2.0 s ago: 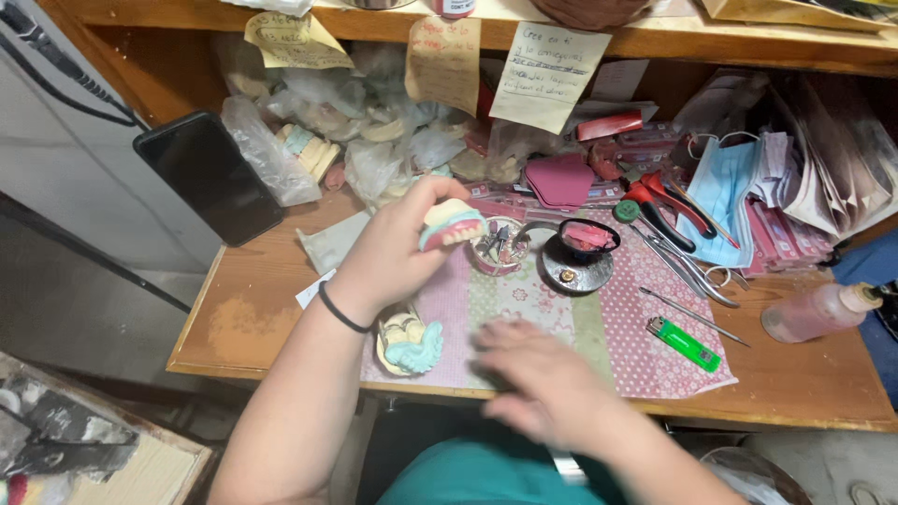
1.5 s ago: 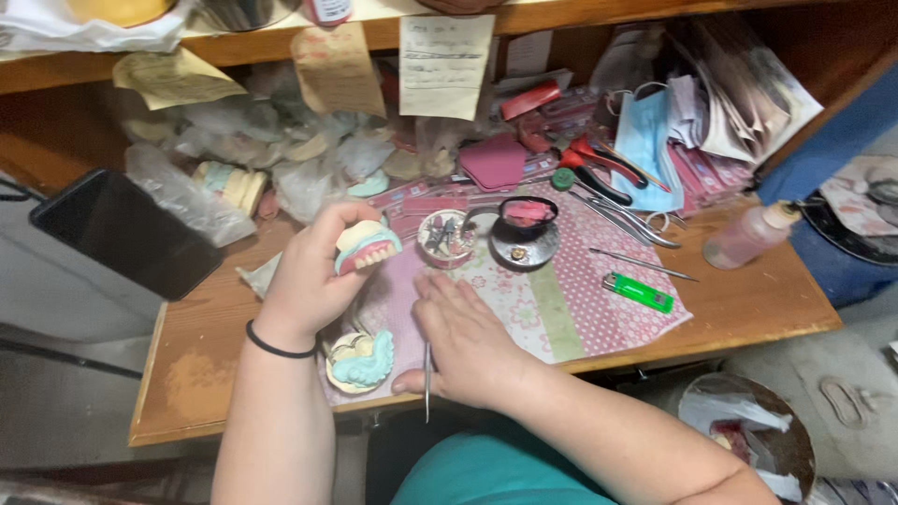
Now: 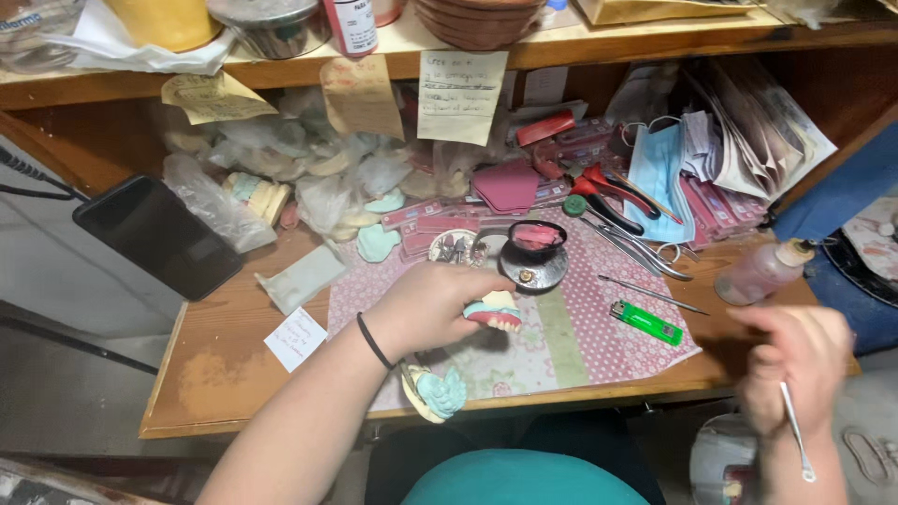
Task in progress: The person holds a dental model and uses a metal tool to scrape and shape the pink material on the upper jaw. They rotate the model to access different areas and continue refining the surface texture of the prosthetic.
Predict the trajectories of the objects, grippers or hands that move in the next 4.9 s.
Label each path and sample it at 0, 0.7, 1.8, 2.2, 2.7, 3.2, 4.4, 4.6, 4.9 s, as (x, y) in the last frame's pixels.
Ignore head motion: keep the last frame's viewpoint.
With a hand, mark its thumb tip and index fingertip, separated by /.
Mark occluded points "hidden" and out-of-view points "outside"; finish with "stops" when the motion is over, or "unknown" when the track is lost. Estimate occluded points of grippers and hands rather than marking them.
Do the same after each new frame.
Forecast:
dental model on hinged articulator: (494, 311) (487, 317) (482, 324) (480, 326) (482, 322) (483, 319) (482, 328) (481, 325) (483, 318)
metal wax carving tool: (793, 421) (593, 330) (577, 306) (567, 293) (575, 333) (574, 407) (564, 289) (554, 301) (570, 354)
left hand: (478, 318)/(511, 289) (484, 323)/(505, 298) (464, 335)/(502, 299) (462, 339)/(497, 304) (463, 334)/(497, 300) (471, 334)/(499, 301) (466, 341)/(493, 303) (464, 339)/(497, 302) (484, 334)/(504, 302)
right hand: (766, 358)/(732, 318) (535, 329)/(545, 323) (506, 328)/(520, 320) (499, 326)/(513, 317) (504, 341)/(511, 341) (496, 364)/(504, 362) (495, 330)/(509, 317) (498, 334)/(507, 318) (502, 347)/(510, 342)

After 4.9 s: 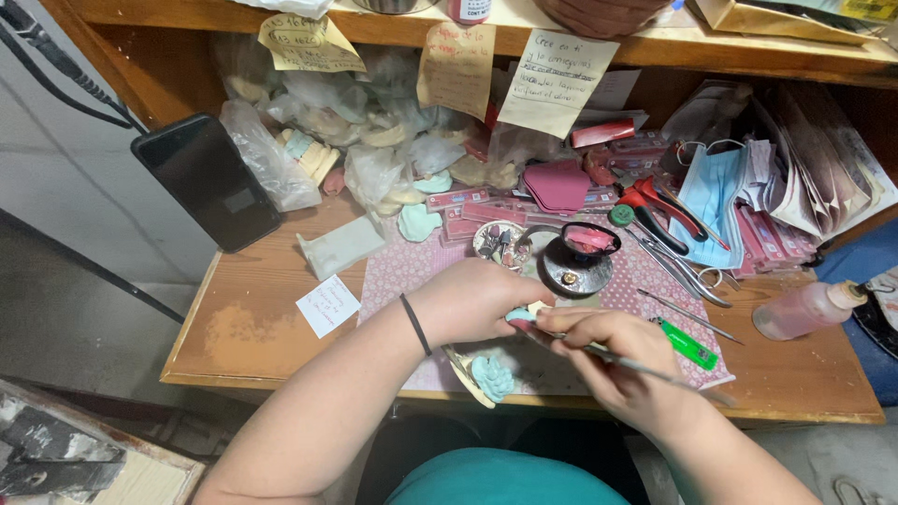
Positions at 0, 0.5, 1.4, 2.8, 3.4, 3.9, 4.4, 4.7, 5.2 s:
dental model on hinged articulator: (523, 316) (521, 318) (488, 373) (524, 322) (523, 318) (520, 323) (516, 330) (517, 325) (520, 318)
metal wax carving tool: (631, 365) (616, 364) (566, 295) (669, 313) (617, 437) (640, 344) (617, 334) (620, 340) (624, 445)
left hand: (522, 332)/(548, 303) (519, 331)/(539, 314) (524, 337)/(501, 317) (512, 326)/(541, 302) (502, 318)/(552, 308) (513, 324)/(553, 315) (519, 334)/(551, 322) (524, 332)/(552, 314) (510, 325)/(552, 311)
right hand: (558, 347)/(567, 343) (559, 341)/(562, 349) (534, 329)/(534, 309) (592, 310)/(607, 303) (561, 382)/(570, 380) (586, 345)/(602, 340) (573, 340)/(590, 338) (573, 340)/(593, 338) (594, 384)/(568, 362)

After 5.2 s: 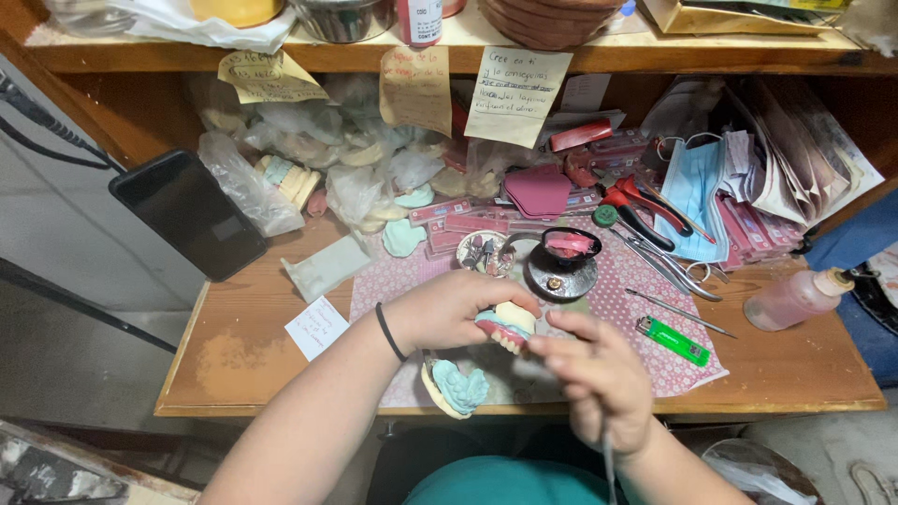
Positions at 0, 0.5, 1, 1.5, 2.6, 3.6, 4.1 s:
dental model on hinged articulator: (505, 325) (507, 326) (503, 304) (511, 299) (509, 303) stops
metal wax carving tool: (608, 449) (658, 376) (647, 370) (671, 326) (655, 303) (659, 324) (648, 365)
left hand: (496, 332)/(536, 315) (495, 332)/(531, 314) (519, 322)/(527, 289) (524, 313)/(535, 294) stops
right hand: (576, 388)/(549, 367) (617, 333)/(581, 314) (588, 341)/(582, 324) (578, 323)/(597, 315) (583, 305)/(600, 304) (572, 313)/(593, 314) (568, 334)/(591, 335)

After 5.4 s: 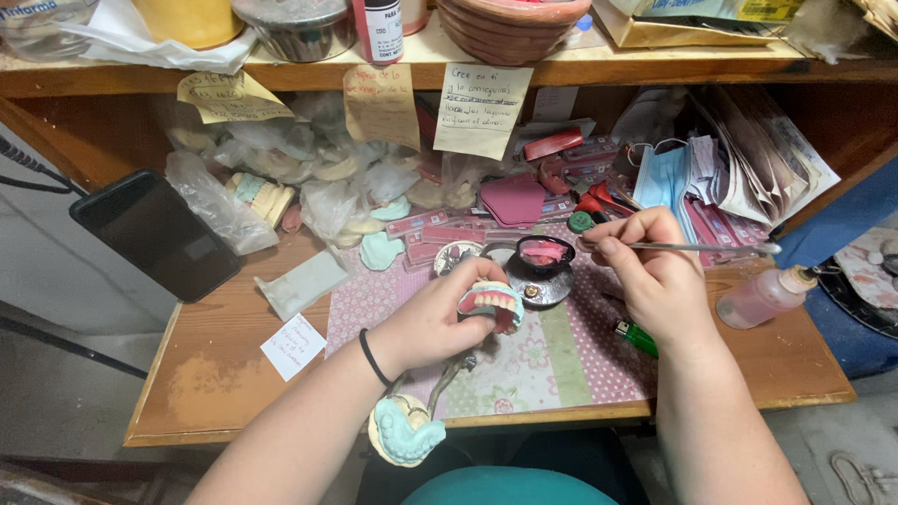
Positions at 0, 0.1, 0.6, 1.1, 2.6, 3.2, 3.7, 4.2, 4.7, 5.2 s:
dental model on hinged articulator: (491, 304) (490, 302) (482, 285) (482, 293) (507, 340) stops
metal wax carving tool: (681, 247) (667, 256) (634, 334) (615, 347) (613, 332) (608, 330) (602, 336) (597, 344) (592, 339) (592, 331)
left hand: (492, 327)/(510, 286) (493, 331)/(506, 283) (489, 288)/(495, 268) (491, 295)/(489, 280) (508, 336)/(499, 336) (504, 334)/(495, 336) (505, 334)/(496, 335) stops
right hand: (605, 238)/(626, 245) (608, 241)/(630, 248) (573, 316)/(590, 311) (558, 320)/(573, 317) (548, 319)/(564, 327) (547, 318)/(561, 327) (543, 320)/(559, 331) (539, 327)/(554, 335) (540, 327)/(556, 334) (547, 323)/(567, 325)

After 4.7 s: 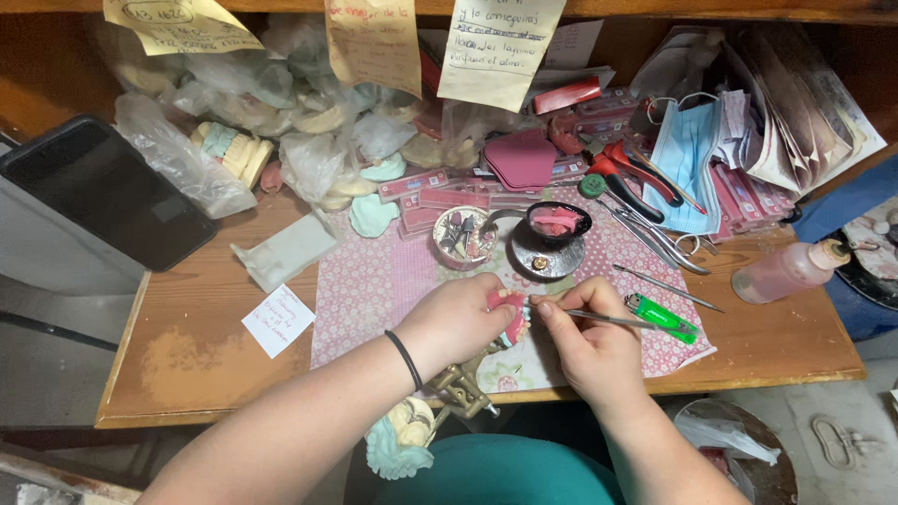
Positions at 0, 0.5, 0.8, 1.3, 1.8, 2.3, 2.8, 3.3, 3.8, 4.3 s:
dental model on hinged articulator: (509, 316) (510, 315) (508, 316) (509, 315) (510, 314) (511, 316) (509, 312) (507, 311) (505, 286) (506, 291)
metal wax carving tool: (603, 317) (604, 310) (615, 338) (625, 342) (598, 362) (602, 366) (685, 233) (724, 284) (657, 331) (651, 345)
left hand: (510, 310)/(499, 306) (512, 309)/(501, 305) (512, 305)/(493, 311) (514, 305)/(491, 311) (509, 306)/(493, 311) (515, 305)/(497, 308) (510, 311)/(501, 306) (511, 303)/(498, 307) (512, 285)/(514, 262) (511, 289)/(519, 271)
right hand: (547, 303)/(565, 311) (555, 300)/(577, 302) (545, 316)/(561, 324) (563, 309)/(579, 318) (536, 328)/(549, 335) (544, 323)/(555, 334) (609, 217)/(629, 221) (632, 248)/(654, 251) (588, 319)/(610, 316) (573, 314)/(596, 321)

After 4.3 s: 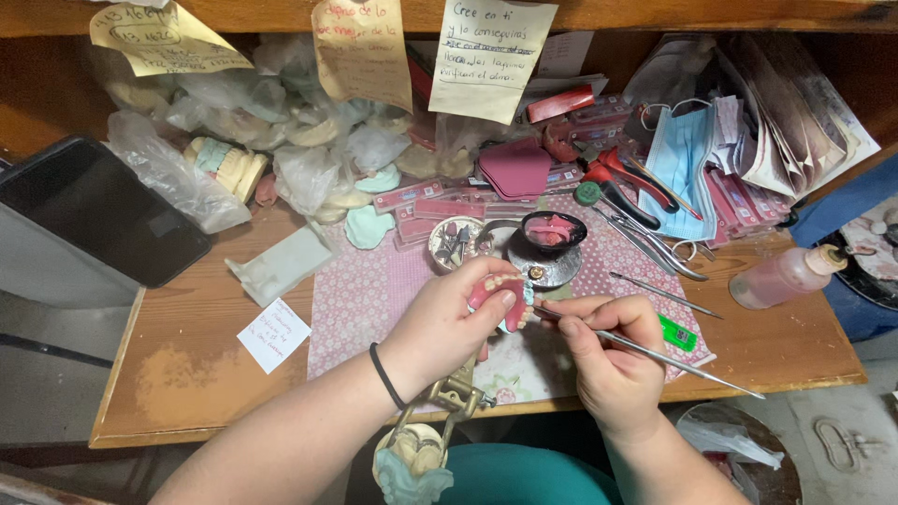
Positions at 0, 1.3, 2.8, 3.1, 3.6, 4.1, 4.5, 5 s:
metal wax carving tool: (648, 352) (643, 345) (590, 369) (623, 366) (549, 356) (575, 365) (638, 284) (706, 283)
right hand: (570, 322)/(593, 328) (567, 319)/(591, 322) (537, 325)/(566, 339) (571, 325)/(587, 324) (517, 315)/(538, 337) (553, 310)/(572, 323) (609, 224)/(648, 241) (672, 220)/(702, 224)

